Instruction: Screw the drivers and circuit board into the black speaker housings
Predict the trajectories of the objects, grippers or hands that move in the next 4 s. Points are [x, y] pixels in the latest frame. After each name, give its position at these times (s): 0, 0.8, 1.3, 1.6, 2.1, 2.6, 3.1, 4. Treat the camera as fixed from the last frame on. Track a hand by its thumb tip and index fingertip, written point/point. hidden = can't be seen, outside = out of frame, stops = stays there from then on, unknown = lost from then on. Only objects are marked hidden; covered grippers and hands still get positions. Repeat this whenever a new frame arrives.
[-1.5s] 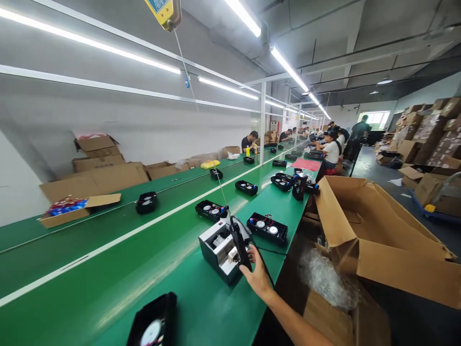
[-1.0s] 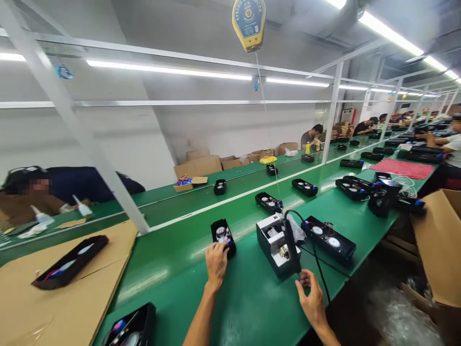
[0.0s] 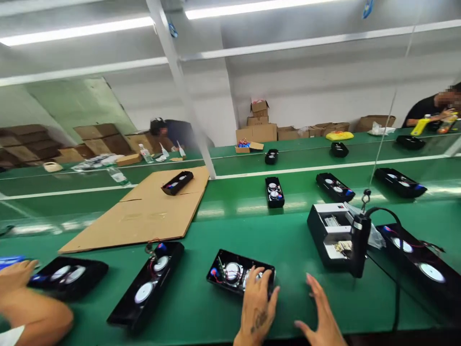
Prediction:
black speaker housing: [240, 275] [287, 278] [290, 271] [285, 271] [286, 271] [288, 278] [289, 271] [287, 266]
left hand: [270, 287]/[271, 272] [259, 276]/[263, 271] [278, 278]/[277, 270] [278, 294]/[276, 285] [270, 276]/[275, 276] [269, 303]/[278, 297] [279, 301]/[283, 292] [280, 285]/[272, 280]
right hand: [300, 313]/[309, 280] [328, 306]/[315, 268] [285, 282]/[280, 271] [293, 277]/[288, 277] [293, 294]/[287, 298] [295, 306]/[284, 305] [288, 296]/[282, 292] [283, 282]/[275, 270]

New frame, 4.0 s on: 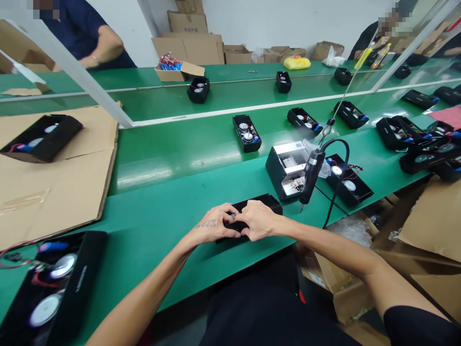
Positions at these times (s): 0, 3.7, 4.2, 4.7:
black electric screwdriver: [311, 176] [261, 233] [329, 191] [318, 190]
left hand: [241, 235]/[233, 233] [246, 238]/[250, 229] [243, 224]/[233, 223] [257, 242]/[256, 231]
right hand: [243, 231]/[234, 222] [234, 240]/[242, 227] [308, 190]/[316, 183] [297, 194]/[300, 196]

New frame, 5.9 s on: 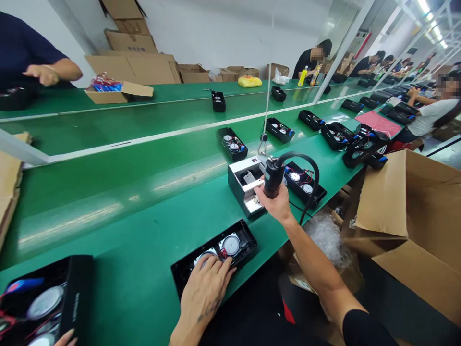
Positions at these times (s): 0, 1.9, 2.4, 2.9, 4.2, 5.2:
black electric screwdriver: hidden hidden [301, 218] [271, 191] stops
black speaker housing: [215, 259] [201, 261] [204, 281] hidden [184, 153] [184, 153]
black speaker housing: [46, 304] [46, 304] [46, 304] [46, 304] [142, 309] [203, 260]
left hand: [232, 265]/[233, 259] [229, 267]/[232, 267] [171, 297]/[195, 278] unknown

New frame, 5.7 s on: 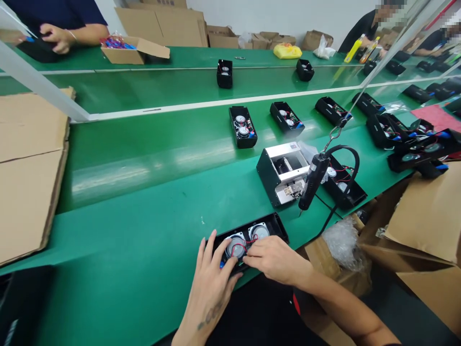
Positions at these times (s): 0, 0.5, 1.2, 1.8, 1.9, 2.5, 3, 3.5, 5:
black electric screwdriver: [313, 181] [313, 181] [313, 181] [313, 181] [313, 181] [313, 181] [313, 181] [326, 197] [345, 246]
left hand: [240, 266]/[238, 260] [242, 270]/[243, 257] [243, 250]/[230, 249] [242, 252]/[233, 247] [242, 253]/[232, 248] [241, 258]/[239, 248] [239, 266]/[239, 264] [238, 267]/[235, 265] [241, 260]/[242, 257]
right hand: [249, 262]/[247, 263] [255, 269]/[247, 268] [245, 243]/[235, 234] [243, 250]/[231, 236] [242, 252]/[231, 235] [242, 253]/[235, 242] [276, 238]/[271, 230] [304, 194]/[312, 184] [301, 244]/[308, 230]

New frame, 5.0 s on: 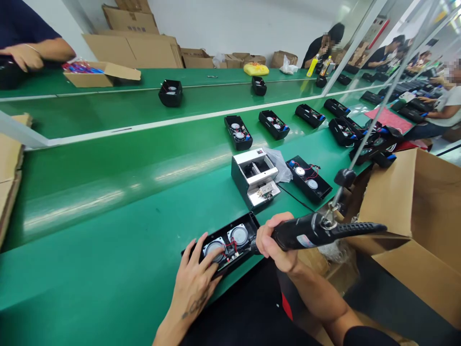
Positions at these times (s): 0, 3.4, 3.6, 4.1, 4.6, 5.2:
black electric screwdriver: [295, 234] [280, 169] [284, 187] [249, 237] [287, 200] [304, 168]
right hand: [260, 239]/[268, 226] [259, 177]/[269, 174] [259, 196]/[268, 186] [214, 257]/[222, 232] [269, 196]/[272, 190] [280, 166]/[291, 162]

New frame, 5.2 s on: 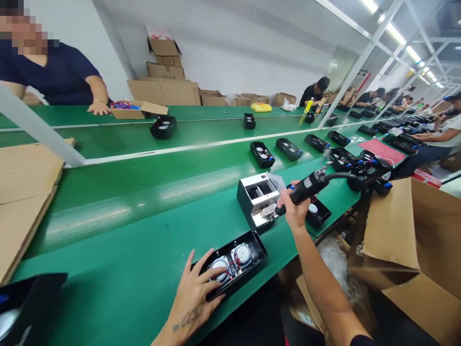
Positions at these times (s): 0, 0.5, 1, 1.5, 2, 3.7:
black electric screwdriver: [303, 191] [283, 199] [268, 249] [244, 251] [235, 262] [237, 244]
right hand: [282, 189]/[291, 186] [266, 205]/[273, 198] [237, 260]/[245, 241] [214, 268]/[222, 250] [205, 281]/[212, 276] [212, 265]/[223, 247]

